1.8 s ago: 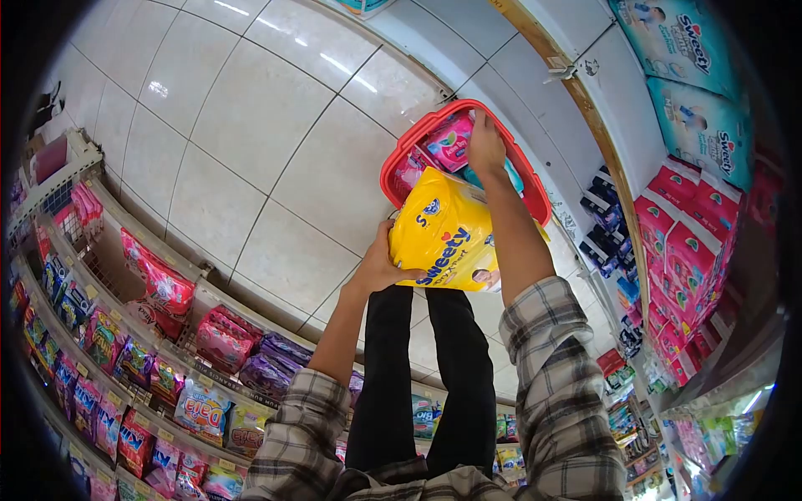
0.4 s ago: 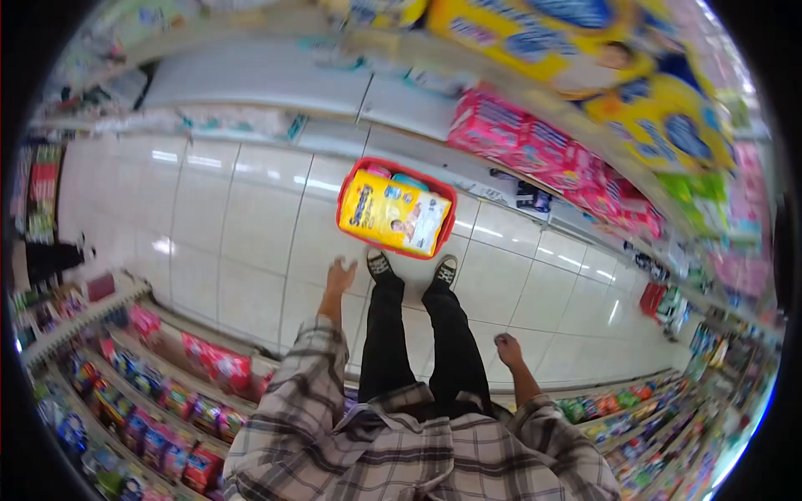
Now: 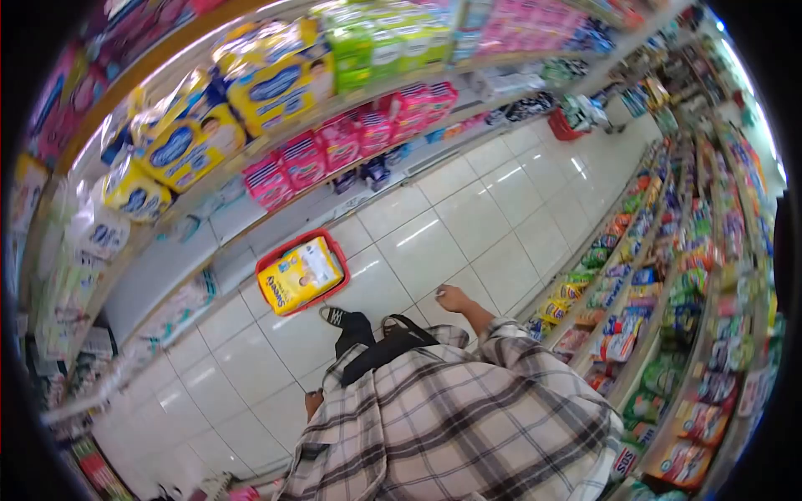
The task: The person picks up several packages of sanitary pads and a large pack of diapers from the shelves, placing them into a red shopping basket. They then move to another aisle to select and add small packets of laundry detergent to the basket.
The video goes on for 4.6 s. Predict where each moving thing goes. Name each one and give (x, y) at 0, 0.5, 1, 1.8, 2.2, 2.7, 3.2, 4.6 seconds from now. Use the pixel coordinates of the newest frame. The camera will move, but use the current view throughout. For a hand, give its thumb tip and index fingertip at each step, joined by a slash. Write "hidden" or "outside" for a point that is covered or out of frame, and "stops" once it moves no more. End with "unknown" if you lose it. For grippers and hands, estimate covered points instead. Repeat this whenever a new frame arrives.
yellow Sweety diaper pack: (301, 276) (301, 276) (301, 276) (301, 276) (301, 276) (301, 276) (301, 276) (318, 287)
small pink sanitary pad pack: (272, 263) (272, 263) (272, 263) (272, 263) (272, 263) (272, 263) (272, 263) (286, 274)
left hand: (323, 388)/(315, 388) (334, 401)/(322, 400) (338, 412)/(330, 410) (326, 407)/(321, 406) (290, 346)/(294, 349) (265, 294)/(267, 305) (279, 280)/(283, 286) (282, 295)/(289, 297)
right hand: (438, 298)/(439, 293) (463, 343)/(462, 338) (458, 352)/(458, 350) (442, 376)/(441, 375) (361, 290)/(363, 289) (340, 263)/(344, 263) (306, 252)/(309, 259) (317, 258)/(322, 270)

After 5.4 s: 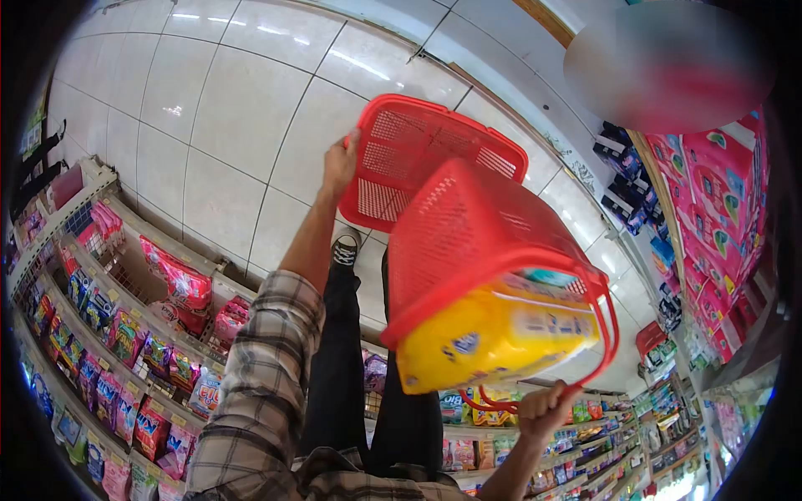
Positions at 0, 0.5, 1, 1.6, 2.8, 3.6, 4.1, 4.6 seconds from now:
yellow Sweety diaper pack: (495, 336) (540, 290) (515, 226) (508, 213) stops
red shopping basket: (489, 269) (549, 277) (525, 212) (521, 201) (510, 199) stops
red shopping basket: (426, 157) (362, 134) (356, 130) stops
small pink sanitary pad pack: (533, 206) (565, 235) (527, 165) (517, 151) hidden hidden hidden hidden
left hand: (356, 130)/(356, 139) (293, 122)/(279, 102) (478, 263)/(477, 243) (448, 203)/(448, 191) (299, 333)/(279, 314) unknown
right hand: (582, 389)/(551, 403) (591, 315)/(574, 329) (571, 236)/(555, 252) (561, 261)/(563, 258) (422, 402)/(418, 395) (512, 412)/(509, 403) (472, 435)/(467, 426) (482, 423)/(480, 411)

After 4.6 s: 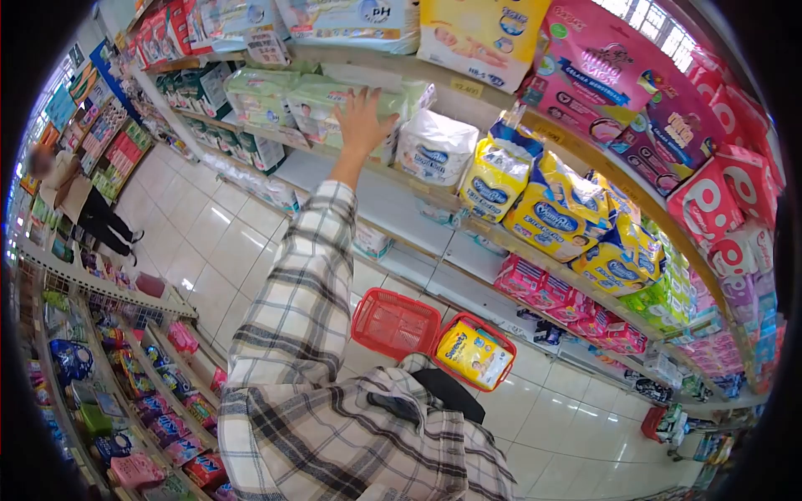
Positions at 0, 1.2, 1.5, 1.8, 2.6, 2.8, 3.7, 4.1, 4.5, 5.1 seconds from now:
pink Easyday pack: (749, 185) (749, 185) (758, 187) (751, 172) (654, 254) (562, 330) (443, 363) (472, 327) (473, 317) (476, 320)
left hand: (398, 120)/(383, 95) (673, 239)/(683, 218) unknown
right hand: (491, 449)/(489, 449) (465, 450)/(466, 448) (489, 453)/(487, 451) (534, 449)/(531, 448) (766, 325)/(773, 320) unknown

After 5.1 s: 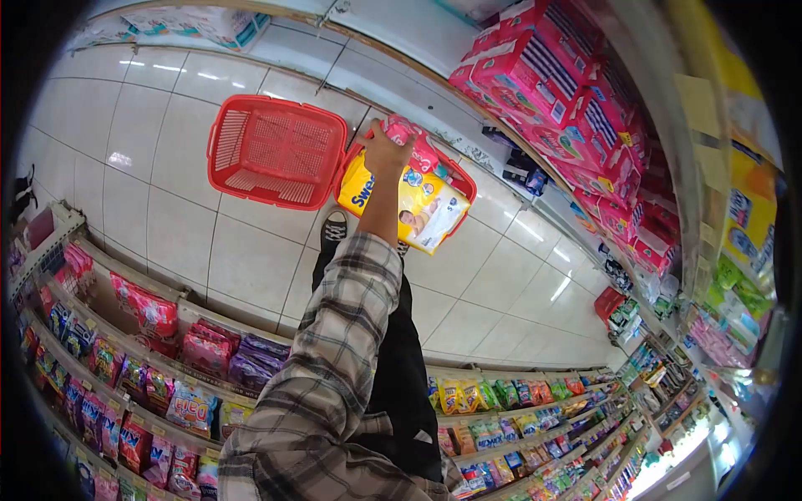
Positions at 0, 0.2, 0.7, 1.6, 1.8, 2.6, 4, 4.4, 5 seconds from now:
pink Easyday pack: (410, 142) (411, 147) (411, 147) (411, 147) (411, 147) (408, 147) (397, 157) stops
white Easyday pack: hidden hidden hidden (458, 259) (481, 252) (445, 169) (444, 177) stops
pink Laurier Active Day pack: hidden hidden (640, 212) (640, 212) (640, 212) (640, 212) (640, 212) (628, 218) (613, 204)
left hand: (414, 138)/(375, 122) (400, 163)/(369, 147) (316, 295)/(309, 303) (433, 267)/(432, 241) (454, 268)/(443, 234) (393, 152)/(417, 131) (288, 319)/(278, 314) (301, 325)/(296, 324) (296, 334)/(292, 333)
right hand: (517, 439)/(538, 434) (521, 452)/(543, 450) outside (468, 314)/(474, 292) (482, 278)/(491, 264) (455, 188)/(457, 161) (570, 261)/(579, 250) (614, 186)/(643, 164) (605, 196)/(632, 157)

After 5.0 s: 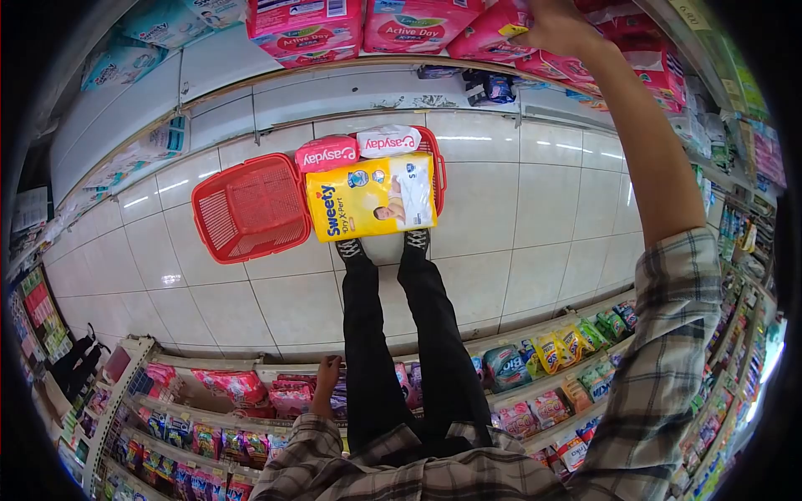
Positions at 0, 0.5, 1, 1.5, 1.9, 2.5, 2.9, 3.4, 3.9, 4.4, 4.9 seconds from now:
pink Laurier Active Day pack: (501, 30) (513, 28) (493, 156) (405, 206) (344, 199) (343, 193) stops
dark blue Laurier Relax Night pack: hidden hidden hidden (482, 94) (482, 94) (482, 94) (482, 94) (482, 92) (460, 116) (401, 189) (406, 188)
left hand: (338, 356)/(337, 356) (336, 364)/(335, 363) (340, 368)/(337, 367) (342, 353)/(339, 354) (318, 252)/(306, 241) (384, 292)/(388, 293) (419, 322)/(414, 313) (423, 319)/(418, 310) stops
right hand: (519, 39)/outside (534, 35)/outside (509, 203)/(564, 155) (424, 200)/(426, 189) (357, 191)/(365, 186) (455, 156)/(457, 158) (490, 102)/(511, 82) (482, 91)/(501, 83) (468, 101)/(479, 89) (389, 175)/(417, 149) (409, 184)/(424, 173)

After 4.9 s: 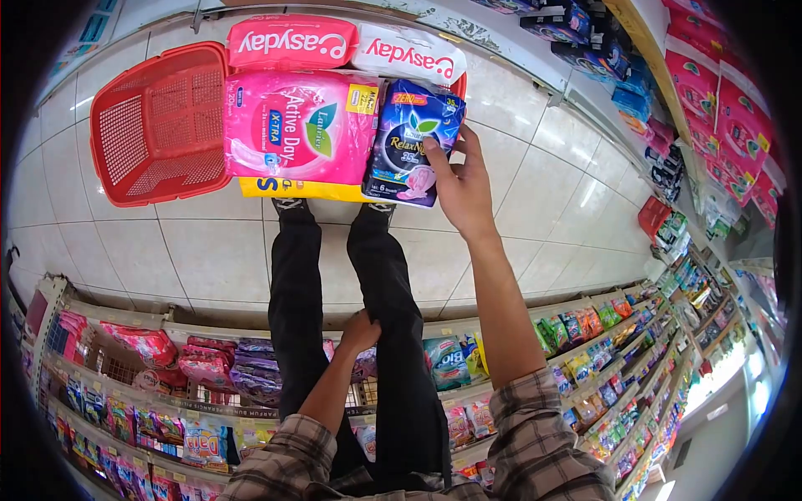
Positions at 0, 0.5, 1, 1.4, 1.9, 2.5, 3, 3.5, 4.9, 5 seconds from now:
dark blue Laurier Relax Night pack: hidden (556, 28) (556, 28) (556, 28) (556, 28) (568, 38) (582, 171) (399, 246) (490, 284) hidden
left hand: (376, 320)/(373, 312) (368, 308)/(367, 308) (410, 256)/(399, 249) (501, 255)/(491, 241) (551, 49)/(559, 26) (556, 55)/(556, 35) (575, 161)/(569, 158) (334, 248)/(326, 235) (480, 322)/(456, 297) (552, 319)/(534, 297)
right hand: (431, 143)/(453, 129) (463, 235)/(469, 235) (445, 339)/(453, 333) (477, 347)/(482, 338) (480, 335)/(484, 329) (486, 327)/(488, 321) (470, 333)/(472, 329) (464, 340)/(464, 335) (414, 442)/(408, 436) (387, 441)/(381, 435)

